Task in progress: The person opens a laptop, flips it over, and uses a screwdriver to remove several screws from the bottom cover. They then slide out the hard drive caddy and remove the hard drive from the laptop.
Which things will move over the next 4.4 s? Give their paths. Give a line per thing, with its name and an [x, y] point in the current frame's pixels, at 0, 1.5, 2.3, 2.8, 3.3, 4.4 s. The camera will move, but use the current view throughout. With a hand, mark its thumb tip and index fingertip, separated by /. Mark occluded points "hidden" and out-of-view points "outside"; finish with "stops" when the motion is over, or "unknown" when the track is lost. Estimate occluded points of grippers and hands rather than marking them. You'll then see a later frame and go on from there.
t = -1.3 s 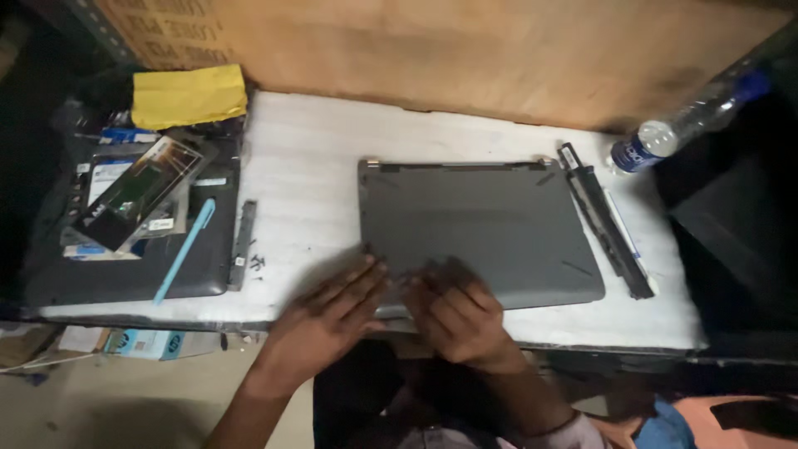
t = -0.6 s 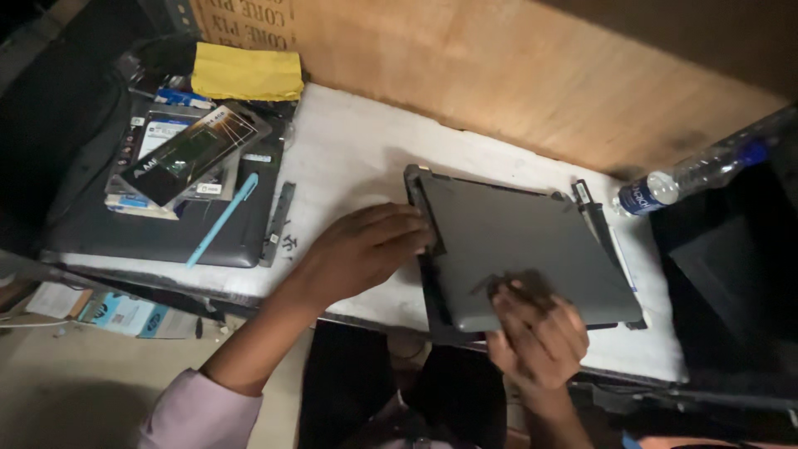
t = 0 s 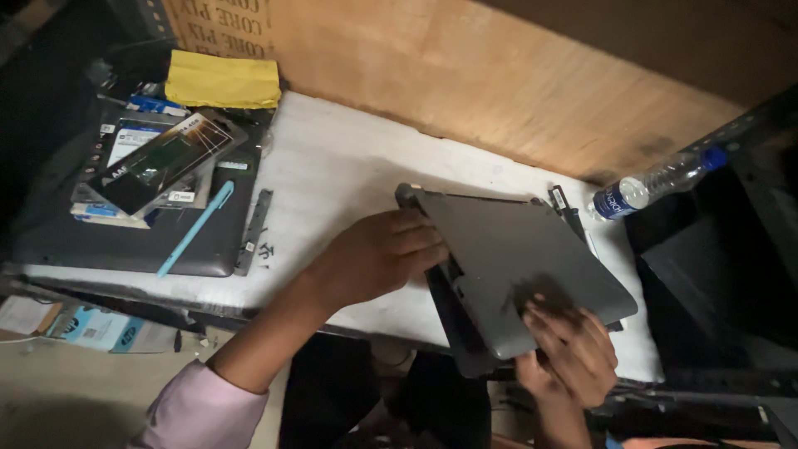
grey HP laptop: [517, 272] [566, 296] [635, 282] [592, 269] [566, 259] [561, 249]
left hand: [418, 262]/[438, 249] [479, 252]/[489, 245] [513, 242]/[521, 228] [473, 229]/[480, 221] [422, 222]/[428, 206] [390, 222]/[410, 205]
right hand: [518, 337]/[531, 311] [591, 302]/[627, 275] [616, 277]/[647, 249] [569, 265]/[595, 233] [529, 262]/[549, 236] [499, 247]/[506, 226]

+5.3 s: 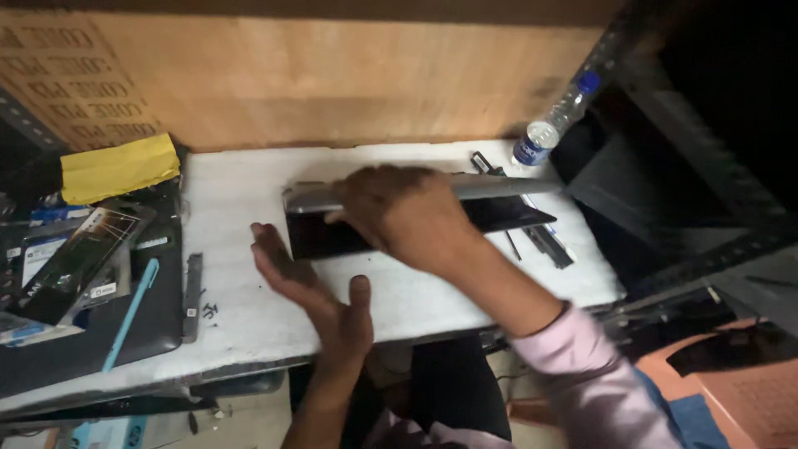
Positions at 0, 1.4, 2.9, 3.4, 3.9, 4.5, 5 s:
grey HP laptop: [418, 212] [434, 203] [445, 262] [392, 268] [370, 271] [366, 244] [394, 227]
left hand: [364, 272]/[253, 243] [456, 280]/[455, 205] [325, 256]/[337, 232] [306, 271]/[320, 250] [294, 313]/[302, 280] [303, 287]/[302, 255] [325, 267]/[324, 245]
right hand: [336, 218]/[338, 192] [460, 240]/[501, 164] [481, 291]/[499, 271] [430, 324]/[432, 299] [303, 355]/[306, 332] [361, 254]/[355, 229] [420, 224]/[419, 198]

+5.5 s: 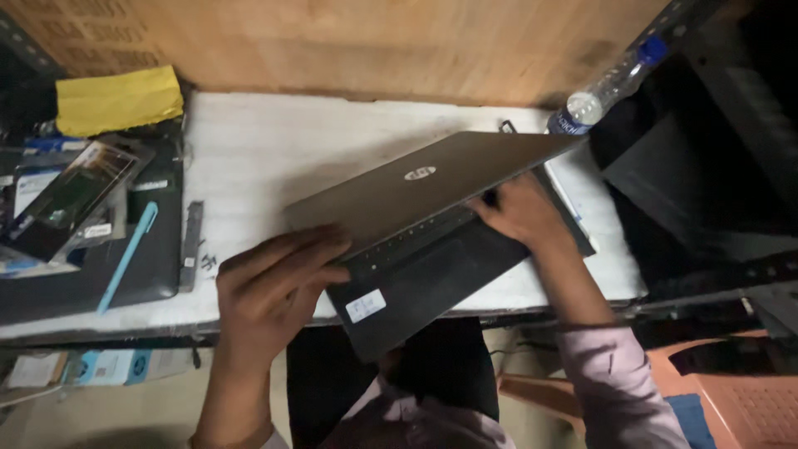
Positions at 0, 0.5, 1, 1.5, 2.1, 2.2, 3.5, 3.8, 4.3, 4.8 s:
grey HP laptop: [424, 224] [432, 239] [439, 229] [425, 226] [410, 215] [402, 212] [417, 98] [406, 199] [391, 218] [385, 224]
left hand: [335, 260]/[340, 240] [360, 324]/[315, 283] [420, 348]/[409, 301] [349, 318]/[353, 294] [331, 311]/[307, 309] [327, 312]/[280, 308] [289, 88]/[281, 78] [293, 152]/[275, 193] [300, 178]/[279, 203] [377, 303]/[369, 260]
right hand: [467, 197]/[477, 154] [544, 244]/[555, 222] [493, 298]/[516, 226] [501, 306]/[506, 285] [469, 228]/[473, 210] [448, 238]/[446, 243] [531, 103]/[526, 93] [517, 146]/[528, 145] [472, 175]/[494, 188] [401, 304]/[408, 258]

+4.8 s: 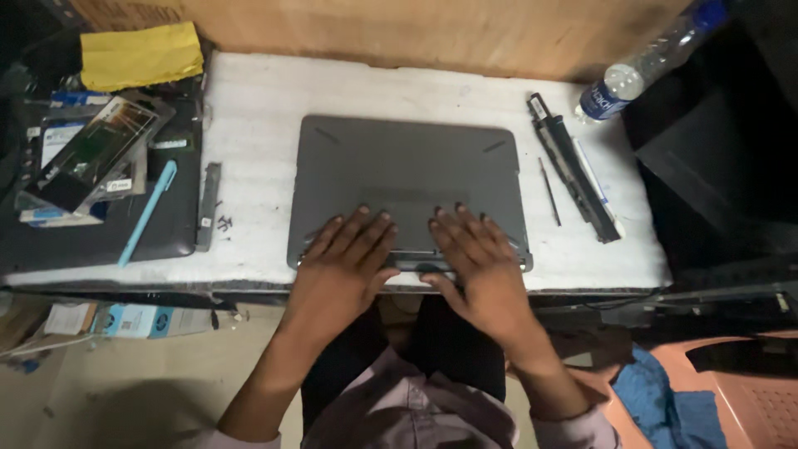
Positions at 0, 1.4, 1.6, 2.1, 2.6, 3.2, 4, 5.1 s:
grey HP laptop: [409, 193] [413, 174] [415, 172] [420, 177] stops
dark green screwdriver: [562, 137] [562, 137] [562, 137] [562, 137] [566, 104] [517, 94] [500, 111] [519, 101]
left hand: [397, 273]/[391, 229] [370, 216]/[325, 168] [372, 221]/[327, 174] [316, 248]/[297, 215] [224, 214]/[223, 206] [257, 203]/[244, 197] [337, 198]/[358, 160] [451, 156]/[455, 149]
right hand: [422, 274]/[432, 228] [565, 167]/[587, 147] [582, 179]/[590, 165] [552, 122]/[565, 123] [560, 120]/[567, 121] [504, 103]/[559, 51] [500, 105]/[532, 58] [529, 85]/[560, 49]

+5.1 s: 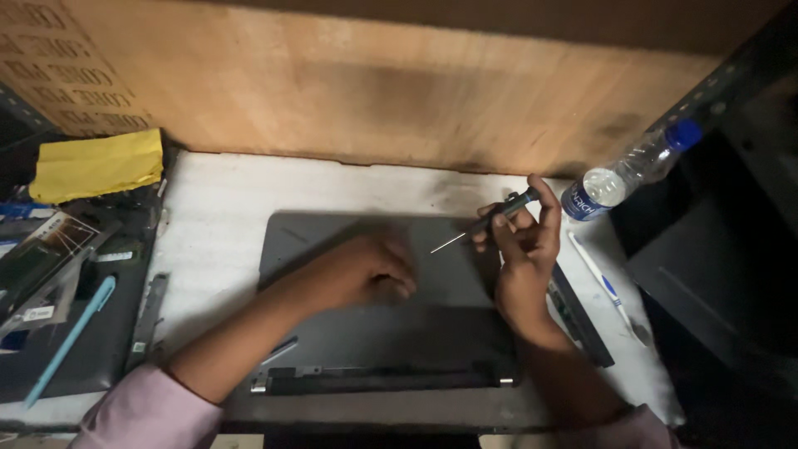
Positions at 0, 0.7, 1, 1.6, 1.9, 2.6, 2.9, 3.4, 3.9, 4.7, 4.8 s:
dark green screwdriver: [494, 217] [489, 217] [489, 220] [441, 260] [435, 263] [409, 285] [397, 265] [403, 294] [422, 275] [429, 278] [428, 279]
left hand: [406, 298]/[410, 290] [385, 296]/[382, 297] [385, 303]/[385, 299] [371, 298]/[386, 297] [370, 300]/[378, 298] [364, 292]/[386, 288] [326, 238]/[338, 230] [369, 337]/[385, 329] [457, 391]/[473, 386] [502, 403]/[503, 399] [510, 403]/[500, 396]
right hand: [495, 219]/[530, 179] [491, 217]/[534, 177] [488, 221]/[533, 178] [440, 272]/[462, 223] [433, 273]/[453, 229] [393, 282]/[380, 250] [403, 268]/[398, 227] [409, 292]/[396, 260] [415, 277]/[417, 234] [430, 281]/[424, 234] [430, 283]/[424, 232]

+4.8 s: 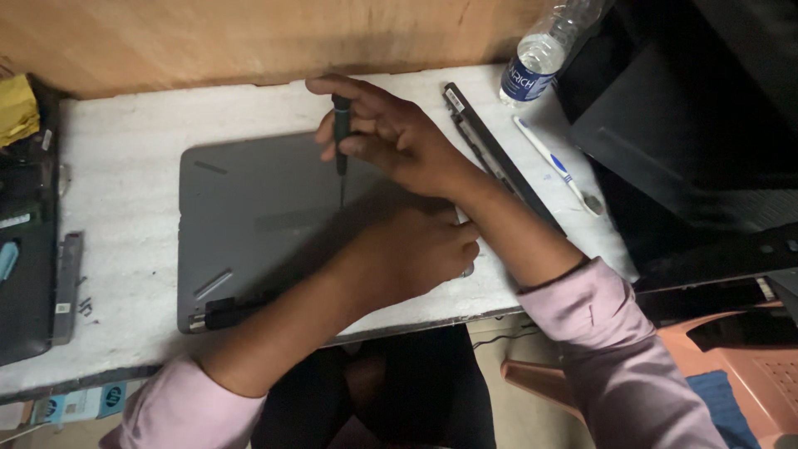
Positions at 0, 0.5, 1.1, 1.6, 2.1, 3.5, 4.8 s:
grey HP laptop: [318, 227] [318, 227] [318, 227] [297, 228] [284, 240] stops
dark green screwdriver: [342, 147] [339, 155] [307, 165] [287, 176] [297, 179] [452, 242] [466, 240]
left hand: [455, 266]/[446, 262] [426, 259]/[454, 244] [221, 137]/[201, 102] [220, 175]/[215, 146] [218, 178]/[213, 144] [226, 180]/[220, 148] [4, 348]/[14, 322]
right hand: [344, 151]/[317, 87] [334, 152]/[313, 103] [299, 158]/[267, 115] [290, 182]/[274, 121] [319, 172]/[297, 119] [446, 255]/[478, 201] [474, 239]/[470, 230]

